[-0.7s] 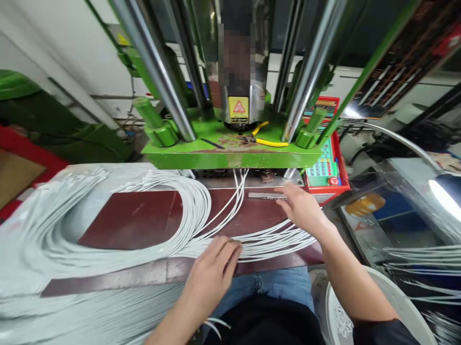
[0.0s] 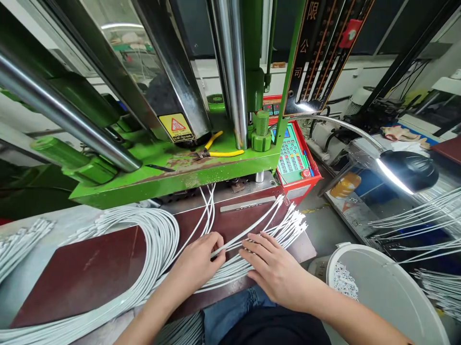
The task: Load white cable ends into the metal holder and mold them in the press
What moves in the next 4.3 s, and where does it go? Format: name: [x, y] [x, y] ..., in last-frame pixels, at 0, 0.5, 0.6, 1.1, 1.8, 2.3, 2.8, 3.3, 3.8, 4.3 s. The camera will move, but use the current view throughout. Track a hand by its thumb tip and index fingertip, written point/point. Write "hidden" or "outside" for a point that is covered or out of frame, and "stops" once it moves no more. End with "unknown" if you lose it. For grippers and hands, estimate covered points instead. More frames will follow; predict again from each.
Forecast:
small bunch of white cables: [252, 227] [245, 228] [246, 227] [228, 209] [237, 210] [239, 205] [239, 213] [242, 217] [239, 210] [247, 220]
left hand: [221, 249]/[223, 251] [229, 250]/[228, 255] [225, 248]/[222, 258] [207, 242]/[204, 255] [224, 242]/[230, 246] [230, 231]/[228, 242] [229, 233]/[235, 234] [231, 240]/[236, 234] [230, 233]/[232, 229] [232, 239]/[234, 242]
right hand: [250, 274]/[239, 257] [231, 293]/[223, 274] [226, 295]/[221, 269] [237, 270]/[237, 260] [230, 267]/[226, 249] [233, 266]/[225, 246] [235, 254]/[230, 235] [240, 239]/[229, 230] [246, 250]/[238, 250] [232, 284]/[235, 257]

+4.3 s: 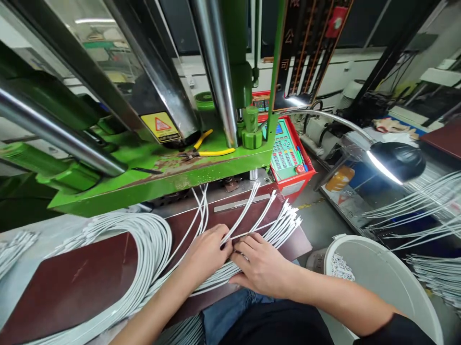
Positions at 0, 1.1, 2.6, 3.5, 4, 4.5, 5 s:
flat metal holder bar: [241, 202] [241, 202] [239, 200] [256, 221] [261, 223] [263, 223] [265, 221]
small bunch of white cables: [241, 218] [259, 248] [248, 260] [255, 260] [260, 259] [257, 261] [256, 262]
left hand: [227, 238]/[230, 242] [265, 318]/[265, 308] [254, 243]/[258, 252] [271, 244]/[267, 261] [262, 239]/[262, 253] [266, 241]/[259, 253] [252, 235]/[258, 244]
right hand: [228, 284]/[231, 256] [242, 229]/[229, 256] [245, 205]/[246, 198] [256, 222]/[245, 215] [260, 219]/[249, 214] stops

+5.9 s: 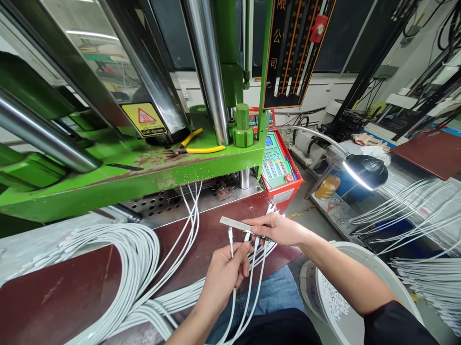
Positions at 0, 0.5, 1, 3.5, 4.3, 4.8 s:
flat metal holder bar: [249, 229] [252, 223] [248, 227] [226, 227] stops
flat metal holder bar: hidden [189, 171] [189, 171] hidden [176, 276] [177, 281]
small bunch of white cables: [193, 213] [193, 213] [193, 213] [171, 219] [206, 309] [208, 319]
left hand: [250, 241]/[253, 250] [234, 240]/[242, 247] [241, 245]/[243, 253] [201, 217]/[209, 219] [170, 250]/[191, 249] [186, 248]/[202, 252]

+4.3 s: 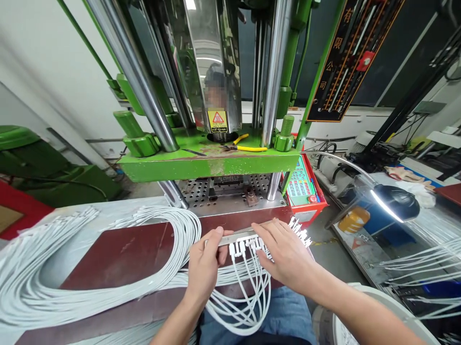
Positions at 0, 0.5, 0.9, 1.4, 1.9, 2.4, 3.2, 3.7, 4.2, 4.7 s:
flat metal holder bar: [240, 236] [238, 240] [258, 247] [265, 237] [273, 229] [252, 208] [254, 209] [242, 214] [227, 215] [235, 213]
small bunch of white cables: [258, 289] [258, 289] [258, 289] [258, 289] [258, 289] [258, 289] [258, 289] [258, 289] [258, 289] [257, 254]
small bunch of white cables: [246, 274] [248, 282] [255, 286] [264, 280] [273, 274] [261, 249] outside [49, 206] [158, 211] [158, 211]
white plastic molding scrap: [243, 245] [245, 251] [285, 220] hidden hidden hidden hidden hidden hidden hidden
left hand: [222, 229]/[232, 233] [232, 230]/[239, 239] [235, 236]/[243, 244] unknown
right hand: [261, 249]/[252, 227] [250, 262]/[242, 230] [294, 219]/[289, 223] [376, 272]/[380, 279] [271, 232]/[267, 234] [255, 208]/[257, 215] [260, 211]/[266, 217] [244, 218]/[249, 213] [230, 218]/[234, 214] [254, 230]/[253, 226]

